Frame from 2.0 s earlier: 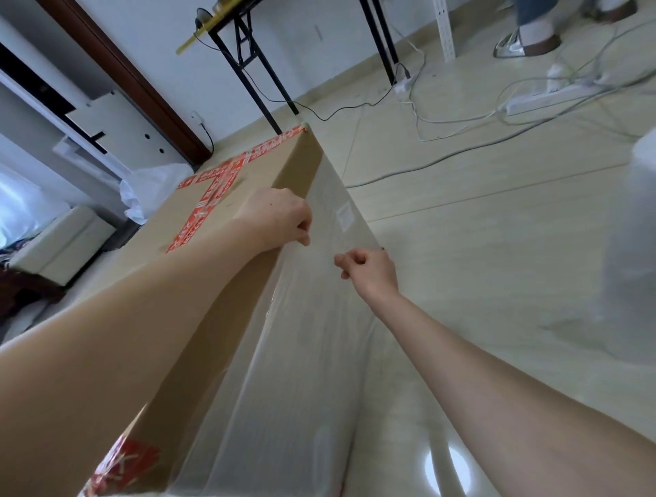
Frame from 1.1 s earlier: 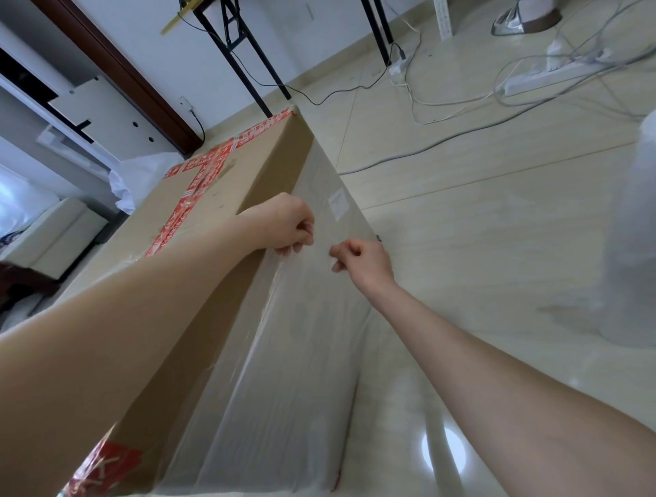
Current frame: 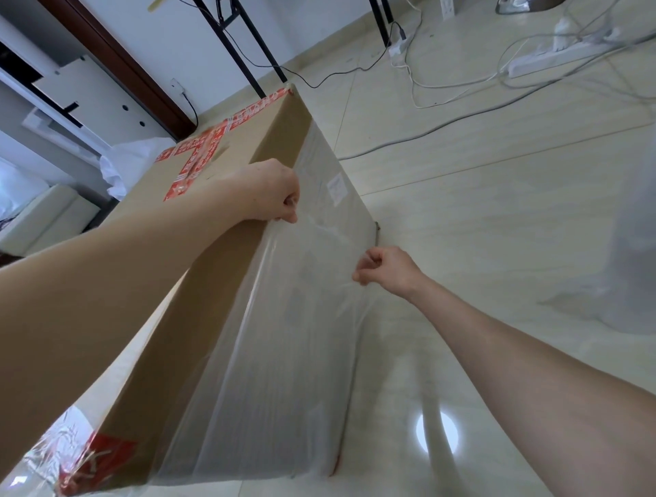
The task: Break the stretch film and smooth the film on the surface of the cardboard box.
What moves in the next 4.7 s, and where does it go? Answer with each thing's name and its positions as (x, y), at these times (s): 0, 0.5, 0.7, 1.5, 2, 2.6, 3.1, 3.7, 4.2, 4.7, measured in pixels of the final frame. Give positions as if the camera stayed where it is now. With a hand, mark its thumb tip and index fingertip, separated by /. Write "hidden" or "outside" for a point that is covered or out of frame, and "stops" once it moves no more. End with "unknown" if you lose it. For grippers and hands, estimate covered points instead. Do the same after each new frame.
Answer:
clear stretch film sheet: (287, 328) (295, 333) (297, 328) (294, 343) (294, 327) (291, 315) (299, 325) (293, 336) (288, 318) (289, 321)
left hand: (299, 215)/(287, 212) (300, 214)/(295, 207) (301, 214)/(294, 206) (336, 306)/(355, 270) (318, 281)/(330, 244) (323, 245)/(330, 212) (316, 210)/(335, 188) (322, 276)/(330, 243) (334, 245)/(341, 218) (316, 264)/(328, 230)
right hand: (353, 279)/(357, 274) (392, 281)/(392, 281) (387, 279)/(387, 278) (353, 261)/(375, 258) (335, 264)/(354, 260) (352, 247)/(364, 247) (356, 255)/(374, 257) (325, 263)/(336, 251) (338, 236)/(351, 227) (344, 268)/(362, 268)

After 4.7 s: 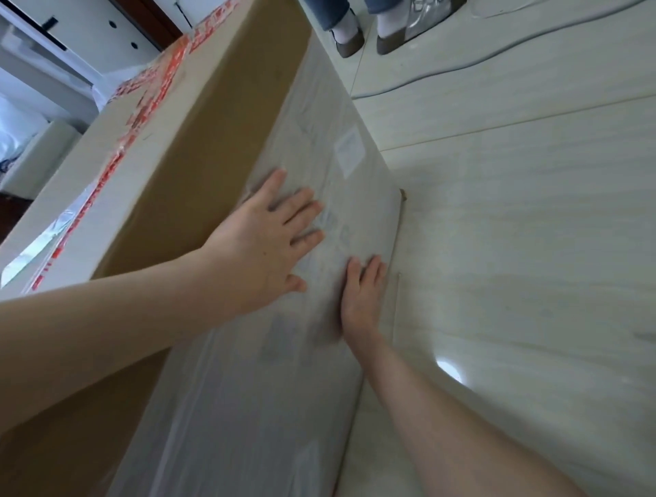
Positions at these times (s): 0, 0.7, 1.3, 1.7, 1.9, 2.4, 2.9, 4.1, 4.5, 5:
clear stretch film sheet: (277, 338) (275, 326) (281, 323) (280, 323) (277, 328) (276, 334) (279, 333) (280, 331) (278, 323) (275, 331)
left hand: (310, 275)/(331, 220) (335, 189)/(345, 153) (327, 232)/(343, 187) (317, 234)/(330, 180) (323, 186)/(334, 132) (310, 245)/(328, 191) (313, 244)/(323, 182) (334, 262)/(347, 210) (339, 252)/(348, 201) (306, 244)/(325, 190)
right hand: (355, 260)/(379, 256) (387, 233)/(403, 233) (362, 228)/(378, 219) (364, 251)/(378, 257) (377, 231)/(395, 230) (325, 222)/(355, 207) (329, 222)/(354, 206) (365, 250)/(384, 247) (377, 240)/(398, 237) (323, 228)/(354, 214)

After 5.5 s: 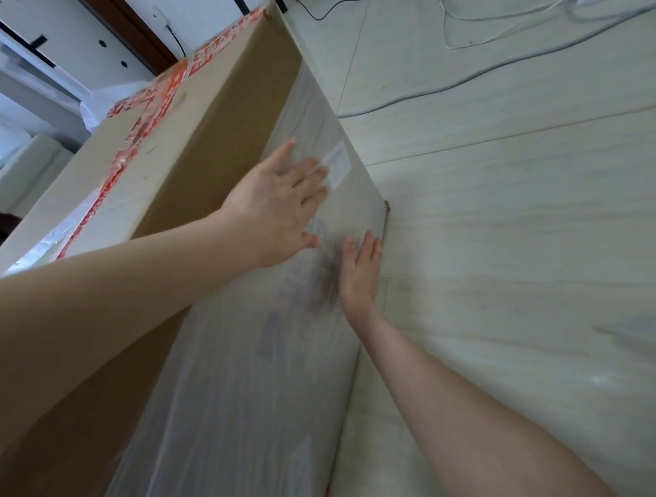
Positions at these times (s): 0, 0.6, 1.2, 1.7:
left hand: (325, 236)/(333, 178) (327, 227)/(328, 178) (314, 226)/(323, 173) (318, 252)/(332, 208)
right hand: (347, 238)/(371, 231) (368, 239)/(386, 234) (359, 245)/(374, 243) (345, 258)/(361, 249)

